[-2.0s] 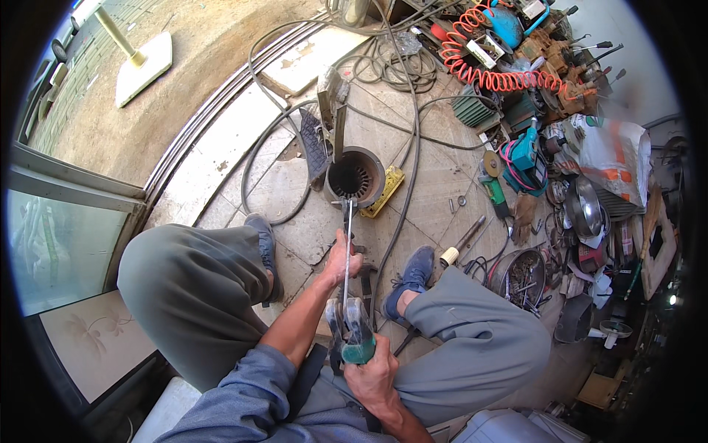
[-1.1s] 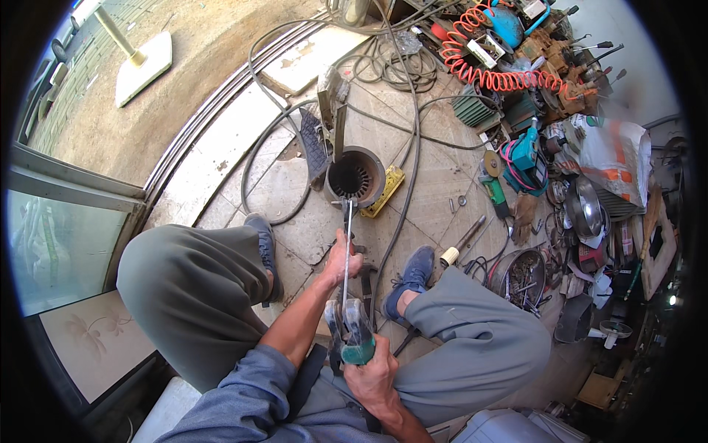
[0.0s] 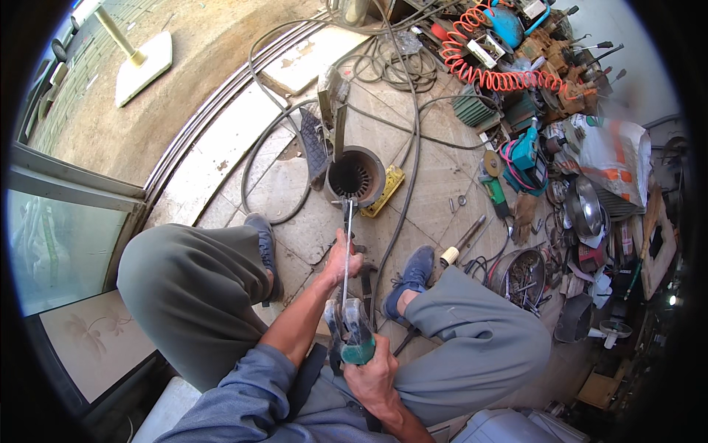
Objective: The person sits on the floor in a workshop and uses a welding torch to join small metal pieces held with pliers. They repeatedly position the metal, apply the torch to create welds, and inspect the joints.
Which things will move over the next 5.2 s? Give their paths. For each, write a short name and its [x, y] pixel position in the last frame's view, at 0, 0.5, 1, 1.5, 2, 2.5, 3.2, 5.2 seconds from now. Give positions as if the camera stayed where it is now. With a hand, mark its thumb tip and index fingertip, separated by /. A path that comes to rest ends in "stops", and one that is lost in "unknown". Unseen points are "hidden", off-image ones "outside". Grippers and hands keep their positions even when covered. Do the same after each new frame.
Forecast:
green-handled welding electrode holder with rod: [353, 334] [353, 335] [354, 335] [354, 335] [357, 335] [395, 327] [395, 331] [392, 336]

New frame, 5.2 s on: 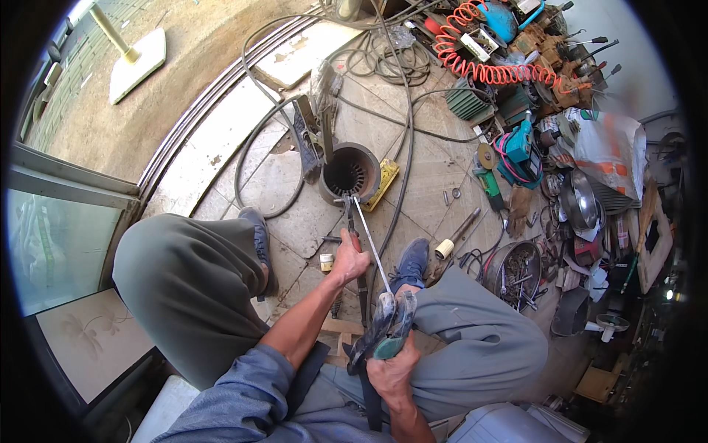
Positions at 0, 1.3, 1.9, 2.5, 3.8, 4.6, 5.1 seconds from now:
green-handled welding electrode holder with rod: [388, 329] [394, 330] [386, 330] [380, 330] [478, 306] [598, 329] [590, 392]
right hand: [375, 343]/[388, 335] [375, 341]/[389, 333] [370, 339]/[384, 336] [366, 341]/[382, 337] [439, 338]/[465, 306] [572, 303]/[589, 297] unknown

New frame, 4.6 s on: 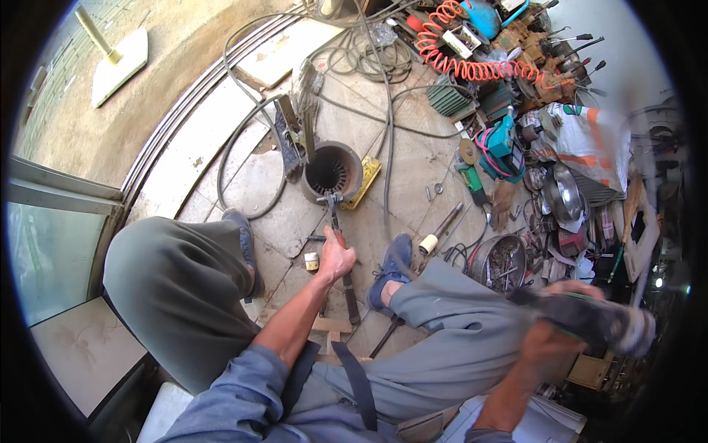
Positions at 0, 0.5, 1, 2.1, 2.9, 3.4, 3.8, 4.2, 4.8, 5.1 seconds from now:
green-handled welding electrode holder with rod: [586, 319] [583, 380] [577, 407] [422, 302] [403, 301] stops

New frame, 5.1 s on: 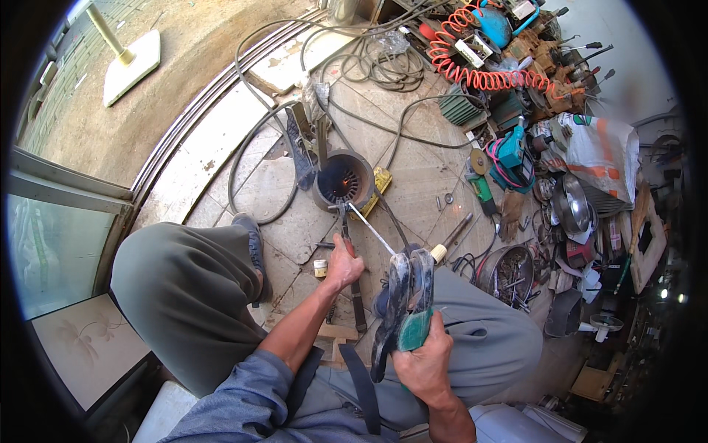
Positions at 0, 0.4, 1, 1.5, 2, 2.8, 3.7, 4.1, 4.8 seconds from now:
green-handled welding electrode holder with rod: [410, 311] [409, 310] [408, 310] [409, 310] [408, 310] [405, 310] [407, 310] [428, 308] [428, 309]
red-handled pliers: [345, 231] [345, 232] [345, 232] [347, 232] [347, 234] [347, 240] [352, 245] [346, 235] [344, 233]
right hand: [396, 334]/[413, 322] [395, 335]/[412, 321] [394, 333]/[412, 320] [395, 333]/[413, 321] [393, 334]/[411, 320] [390, 334]/[410, 318] [391, 336]/[408, 318] [409, 332]/[424, 315] [409, 331]/[427, 317]

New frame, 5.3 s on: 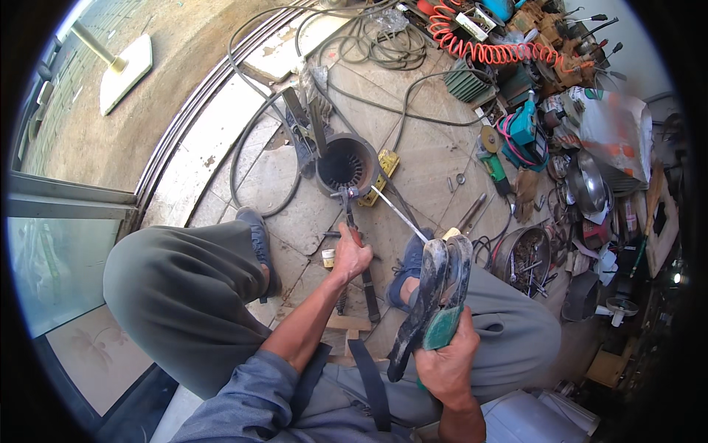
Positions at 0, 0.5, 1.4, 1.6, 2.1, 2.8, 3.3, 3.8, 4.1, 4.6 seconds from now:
green-handled welding electrode holder with rod: [439, 305] [439, 305] [427, 305] [427, 304] [432, 304] [436, 303] [438, 303] [440, 304] [454, 301] [467, 298]
small metal nut-and-bolt piece: [346, 193] [345, 193] [348, 194] [347, 193] [349, 194] [348, 194] [347, 194] [342, 191] [346, 173] [366, 158]
right hand: [420, 333]/[436, 310] [422, 335]/[435, 311] [407, 333]/[425, 314] [406, 330]/[424, 309] [412, 328]/[429, 310] [414, 330]/[434, 314] [422, 337]/[432, 310] [424, 335]/[433, 308] [426, 329]/[447, 313] [441, 327]/[453, 311]

